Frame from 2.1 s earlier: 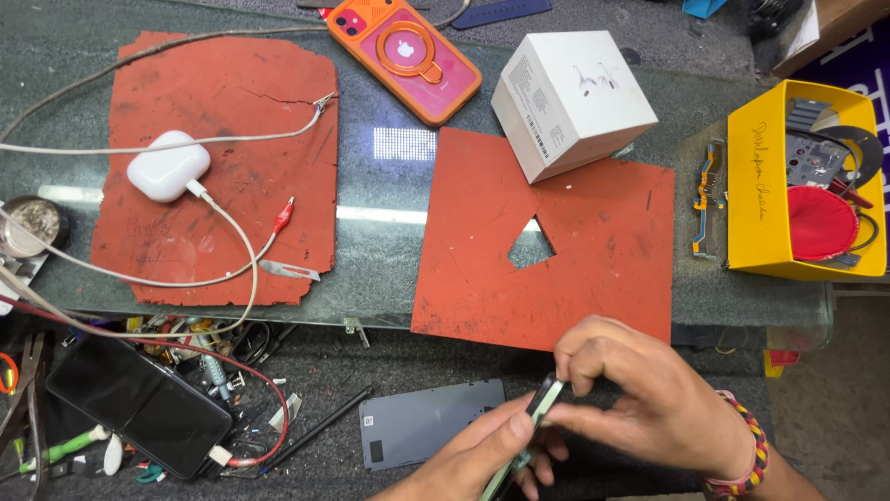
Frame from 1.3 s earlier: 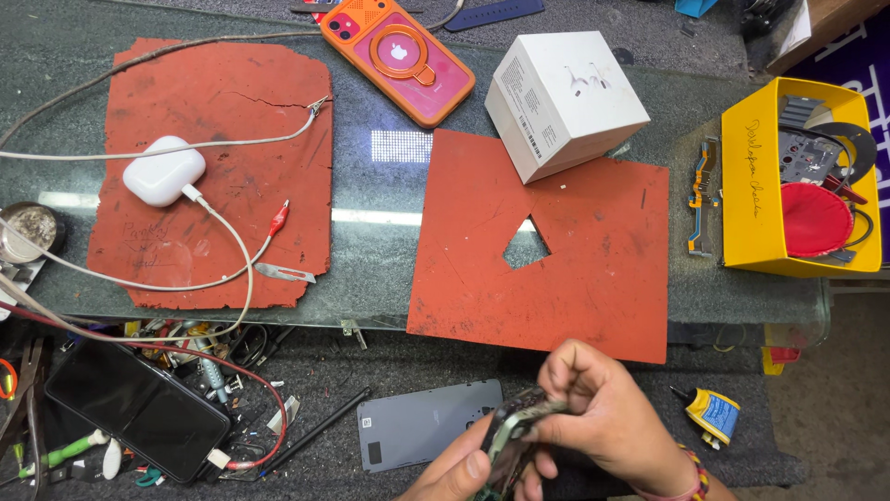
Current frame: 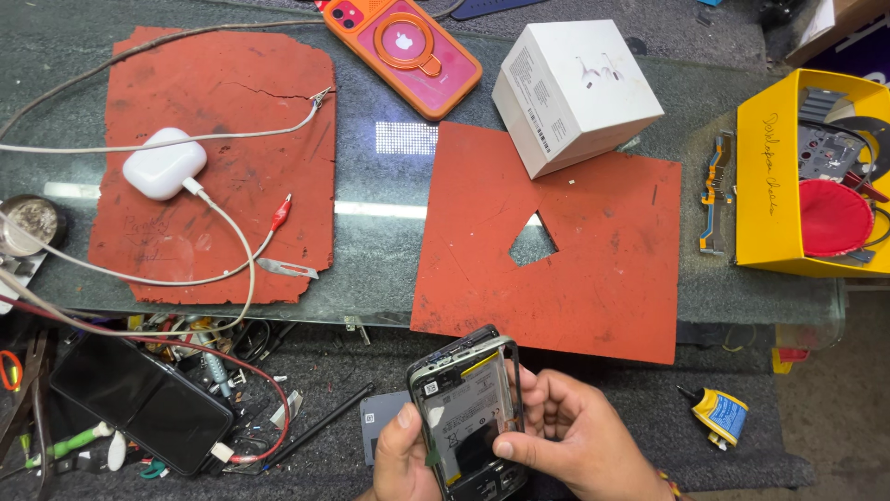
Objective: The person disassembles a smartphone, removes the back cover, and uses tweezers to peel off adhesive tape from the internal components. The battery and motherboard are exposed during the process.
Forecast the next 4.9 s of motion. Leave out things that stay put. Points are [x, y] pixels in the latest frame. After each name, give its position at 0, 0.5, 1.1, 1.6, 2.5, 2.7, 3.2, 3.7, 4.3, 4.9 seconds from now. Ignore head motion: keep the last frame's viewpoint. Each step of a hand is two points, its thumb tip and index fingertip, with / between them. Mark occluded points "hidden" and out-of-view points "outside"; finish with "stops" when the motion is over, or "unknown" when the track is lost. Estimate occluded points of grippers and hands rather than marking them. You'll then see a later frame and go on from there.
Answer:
smartphone body with exposed motherboard: [470, 417] [452, 402] [433, 377] [503, 310] [497, 319] [495, 325] [500, 404] [495, 438] [512, 442] [502, 453]
pale green and black phone midframe: [470, 423] [453, 405] [427, 381] [505, 310] [498, 321] [497, 325] [500, 404] [496, 436] [517, 445] [503, 452]
silver phone battery with yellow edges: [467, 415] [447, 387] [417, 371] [487, 310] [479, 320] [476, 327] [476, 420] hidden hidden hidden
small orange flex cable: hidden hidden [464, 356] [517, 281] [507, 290] [505, 298] [493, 374] hidden hidden hidden
left hand: [409, 401]/[498, 375] [356, 393]/[460, 323] [325, 424]/[390, 295] [427, 364]/[409, 292] [429, 376]/[406, 267] [433, 379]/[395, 281] [377, 378]/[460, 338] [481, 426]/[526, 426] [499, 455]/[520, 417] [464, 443]/[512, 427]
right hand: [507, 446]/[515, 415] [504, 471]/[537, 409] [473, 478]/[509, 347] [568, 367]/[575, 258] [566, 374]/[566, 268] [573, 355]/[580, 258] [582, 376]/[557, 303] [544, 410]/[564, 367] [552, 420]/[585, 390] [540, 434]/[590, 384]

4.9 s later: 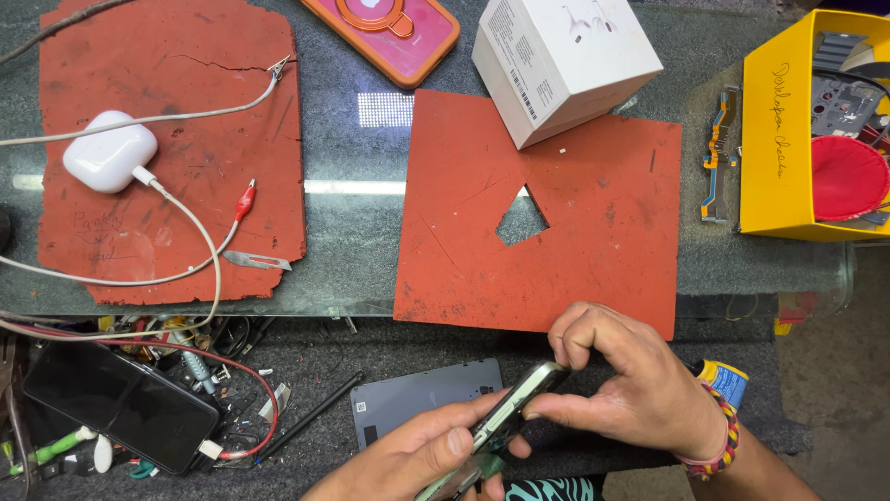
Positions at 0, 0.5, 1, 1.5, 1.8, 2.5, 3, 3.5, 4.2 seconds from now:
smartphone body with exposed motherboard: [498, 436] [488, 438] [487, 436] [471, 409] [475, 407] [465, 401] [415, 382] [460, 400] [477, 413]
pale green and black phone midframe: [499, 434] [490, 436] [492, 435] [483, 426] [503, 452] [615, 450] [614, 434] [582, 379] [577, 365]
silver phone battery with yellow edges: hidden hidden hidden [456, 457] [470, 424] [457, 426] [412, 410] [457, 424] [469, 440]
small orange flex cable: hidden hidden hidden hidden [444, 411] [434, 404] [380, 398] [431, 406] [463, 417]
left hand: [459, 428]/[509, 406] [458, 422]/[515, 415] [450, 429]/[517, 422] [424, 386]/[511, 388] [421, 379]/[521, 394] [402, 367]/[503, 362] [340, 362]/[454, 339] [411, 374]/[499, 364] [442, 391]/[508, 412]
right hand: [536, 415]/[586, 363] [534, 412]/[585, 363] [526, 399]/[586, 363] [550, 392]/[554, 338] [581, 426]/[582, 389] [718, 403]/[709, 376] [707, 422]/[712, 407] [636, 374]/[642, 358] [500, 431]/[493, 377]

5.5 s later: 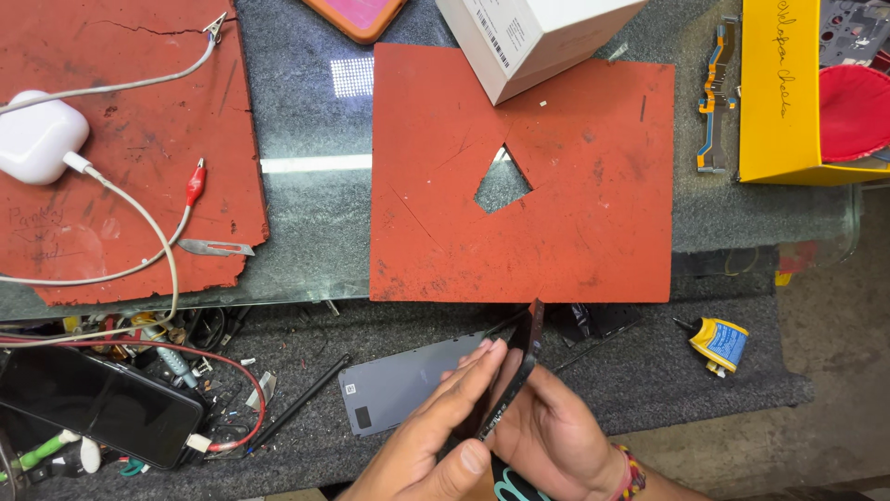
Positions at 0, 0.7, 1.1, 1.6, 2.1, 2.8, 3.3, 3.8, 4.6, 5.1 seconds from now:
smartphone body with exposed motherboard: [506, 383] [488, 369] [412, 358] [431, 387] [452, 392] [452, 390] [461, 395] [475, 401] [453, 385] [456, 400]
silver phone battery with yellow edges: hidden hidden hidden [429, 412] [449, 414] [449, 411] [457, 416] [469, 422] [451, 410] [457, 420]
left hand: [472, 445]/[492, 353] [472, 433]/[468, 339] [386, 427]/[416, 330] [370, 374]/[469, 343] [402, 385]/[468, 362] [405, 391]/[466, 366] [416, 394]/[477, 369] [431, 399]/[502, 380] [410, 385]/[490, 361] [419, 405]/[490, 375]
right hand: [524, 360]/[468, 361] [482, 391]/[461, 366] [503, 407]/[462, 345] [530, 382]/[534, 340] [498, 391]/[496, 339] [496, 404]/[487, 342] [508, 392]/[504, 347] [533, 386]/[530, 364] [486, 411]/[501, 413] [488, 425]/[519, 429]

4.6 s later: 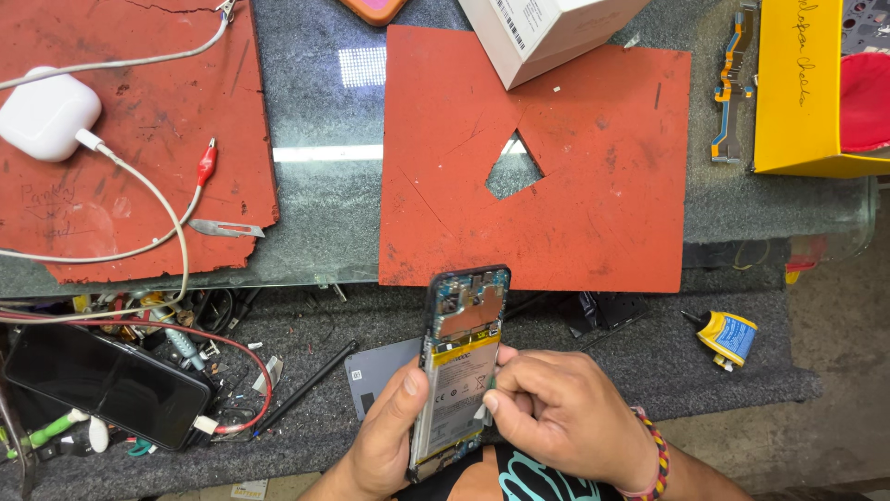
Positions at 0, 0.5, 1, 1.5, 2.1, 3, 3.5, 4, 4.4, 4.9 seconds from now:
smartphone body with exposed motherboard: [459, 373] [462, 388] [453, 375] [434, 377] [271, 380] [443, 390] [476, 395] [486, 396] [490, 395] [495, 397]
silver phone battery with yellow edges: [458, 397] [463, 407] [471, 428] [514, 449] [558, 383] [478, 370] [434, 363] stops
left hand: [416, 371]/[496, 351] [426, 391]/[496, 365] [419, 394]/[485, 360] [458, 479]/[405, 339] [279, 451]/[293, 326] [378, 385]/[473, 349] [431, 408]/[496, 382] [449, 419]/[510, 373] [458, 418]/[515, 374] [471, 424]/[525, 376]
right hand: [491, 400]/[506, 403] [492, 415]/[524, 419] [519, 460]/[545, 456] [521, 465]/[592, 447] [579, 401]/[640, 366] [527, 348]/[534, 331] [508, 378]/[511, 358] [513, 380]/[525, 374] [499, 397]/[506, 379] [503, 395]/[512, 380]

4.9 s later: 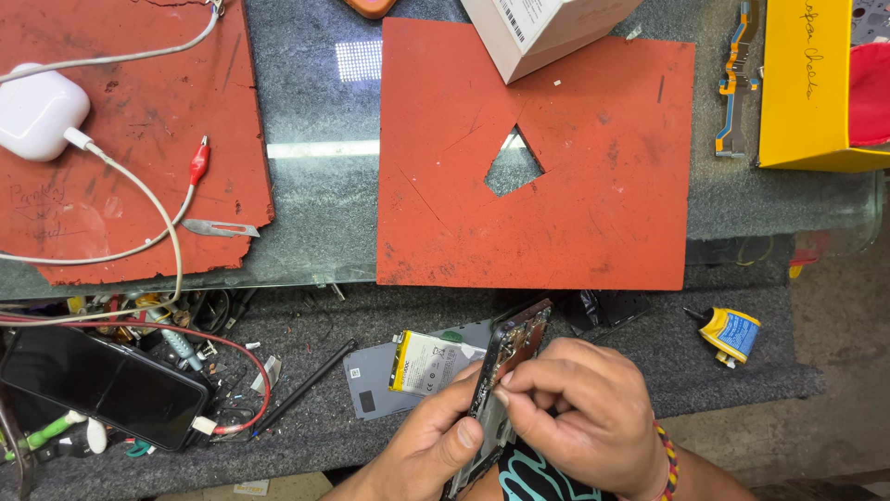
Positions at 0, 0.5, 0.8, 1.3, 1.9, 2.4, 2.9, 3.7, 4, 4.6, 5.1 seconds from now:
smartphone body with exposed motherboard: [495, 395] [493, 397] [495, 398] [500, 397] [498, 416] [497, 404] [509, 408] [340, 366] [293, 359] [338, 360] [445, 347]
silver phone battery with yellow edges: [437, 365] [437, 365] [437, 365] [437, 365] [437, 365] [437, 365] [437, 365] [439, 368] [436, 371] [580, 365] [492, 398]
left hand: [471, 423]/[526, 374] [457, 409]/[513, 395] [454, 401]/[506, 389] [453, 401]/[501, 373] [486, 407]/[507, 390] [486, 408]/[499, 381] [494, 429]/[506, 387] [337, 400]/[342, 331] [291, 414]/[300, 321] [323, 420]/[335, 332] [433, 412]/[447, 324]
right hand: [504, 393]/[512, 378] [502, 398]/[513, 386] [502, 393]/[507, 371] [510, 387]/[543, 361] [532, 402]/[553, 340] [512, 413]/[496, 371] [525, 406]/[508, 386] [448, 407]/[450, 354] [449, 408]/[439, 343] [606, 349]/[585, 329] [528, 399]/[516, 376]

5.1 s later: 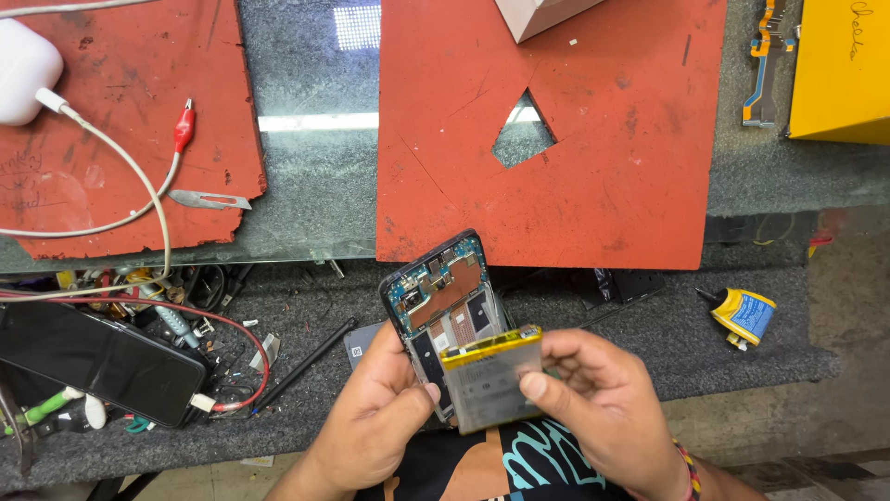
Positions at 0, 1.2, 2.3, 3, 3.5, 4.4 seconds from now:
smartphone body with exposed motherboard: [448, 327] [474, 343] [470, 327] [473, 324] [469, 333] [469, 321]
silver phone battery with yellow edges: [495, 379] [532, 413] [570, 389] [498, 355] [500, 372] [495, 374]
left hand: [435, 392]/[450, 304] [458, 411]/[482, 327] [460, 392]/[458, 288] [466, 393]/[466, 293] [460, 406]/[461, 308] [458, 398]/[450, 296]
right hand: [531, 380]/[520, 357] [505, 350]/[517, 336] [588, 357]/[560, 309] [542, 349]/[552, 319] [549, 369]/[546, 331] [544, 374]/[531, 342]

